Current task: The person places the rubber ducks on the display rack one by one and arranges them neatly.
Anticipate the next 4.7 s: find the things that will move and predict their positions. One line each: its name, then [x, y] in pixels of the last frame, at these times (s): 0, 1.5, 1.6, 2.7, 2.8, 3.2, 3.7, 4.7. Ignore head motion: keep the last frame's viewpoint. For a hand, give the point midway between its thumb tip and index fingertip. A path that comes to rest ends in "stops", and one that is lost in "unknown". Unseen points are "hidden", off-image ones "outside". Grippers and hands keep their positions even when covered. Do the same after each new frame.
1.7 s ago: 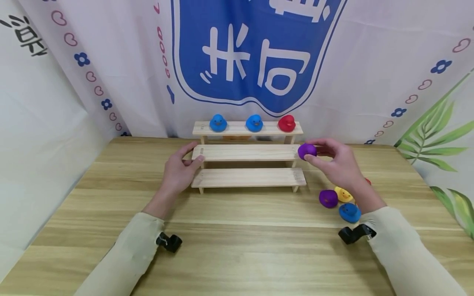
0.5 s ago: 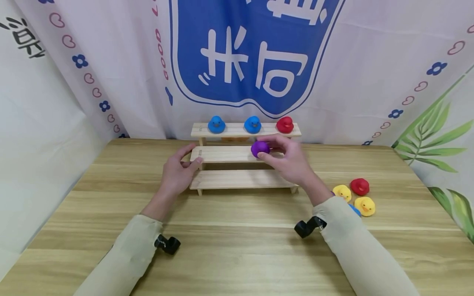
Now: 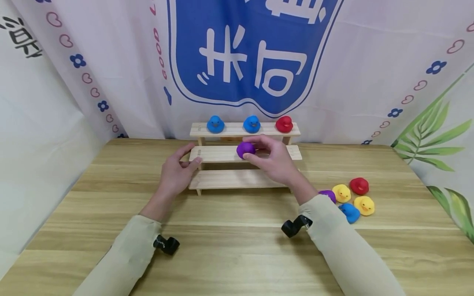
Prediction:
purple rubber duck: [246, 150] [219, 152] stops
right hand: [237, 147] [210, 150] [210, 150] [218, 149] [221, 149] [233, 149] [252, 150] [297, 150]

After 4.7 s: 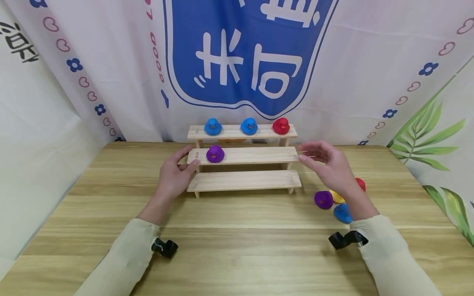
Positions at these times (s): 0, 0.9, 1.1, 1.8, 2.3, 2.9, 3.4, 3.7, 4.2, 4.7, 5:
red rubber duck: [360, 184] [360, 184] [360, 184] [360, 184] [356, 186] [355, 186] [353, 180] [349, 174] [337, 166] [324, 164] [318, 164]
right hand: [293, 151] [337, 152] [343, 156] [347, 176] [346, 181] [345, 183] [345, 178] [342, 173] [330, 165] [317, 161] [311, 161]

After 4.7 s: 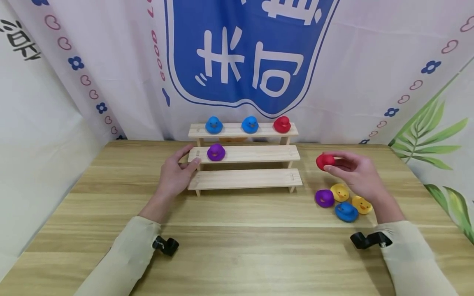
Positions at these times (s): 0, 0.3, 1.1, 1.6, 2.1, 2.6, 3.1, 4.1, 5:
red rubber duck: [325, 162] [319, 162] [306, 158] [294, 152] [273, 150] [257, 150] [251, 151] stops
right hand: [318, 160] [312, 160] [298, 156] [287, 151] [265, 147] [250, 149] [243, 149] [243, 148] [275, 145]

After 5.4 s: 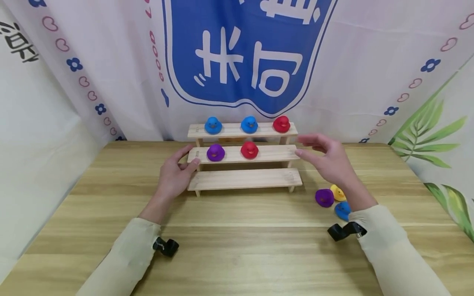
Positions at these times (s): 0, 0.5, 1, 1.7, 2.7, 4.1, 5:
yellow rubber duck: [338, 193] [338, 193] [338, 193] [338, 193] [339, 192] [339, 183] [320, 159]
right hand: [290, 144] [310, 151] [320, 158] [330, 167] [332, 182] [331, 180] [313, 156]

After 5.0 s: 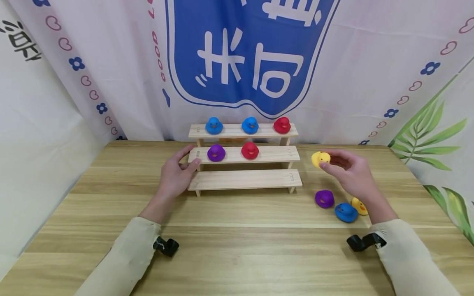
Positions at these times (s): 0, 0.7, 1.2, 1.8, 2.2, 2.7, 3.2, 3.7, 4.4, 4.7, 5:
yellow rubber duck: [321, 160] [300, 153] [291, 151] [286, 151] stops
right hand: [314, 157] [294, 151] [284, 148] [280, 149] [279, 149] [278, 148] [290, 149] [309, 161] [321, 174] [324, 181] [325, 189]

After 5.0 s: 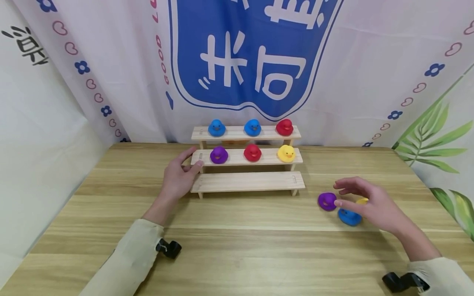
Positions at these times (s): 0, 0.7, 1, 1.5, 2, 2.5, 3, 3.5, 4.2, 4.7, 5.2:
purple rubber duck: [327, 201] [327, 201] [327, 201] [326, 201] [326, 201] [321, 194] [311, 183] [296, 178] [265, 180] [251, 180] [240, 180]
right hand: [328, 192] [325, 199] [321, 197] [317, 199] [314, 201] [312, 192] [300, 182] [285, 179] [256, 181] [242, 181] [232, 182]

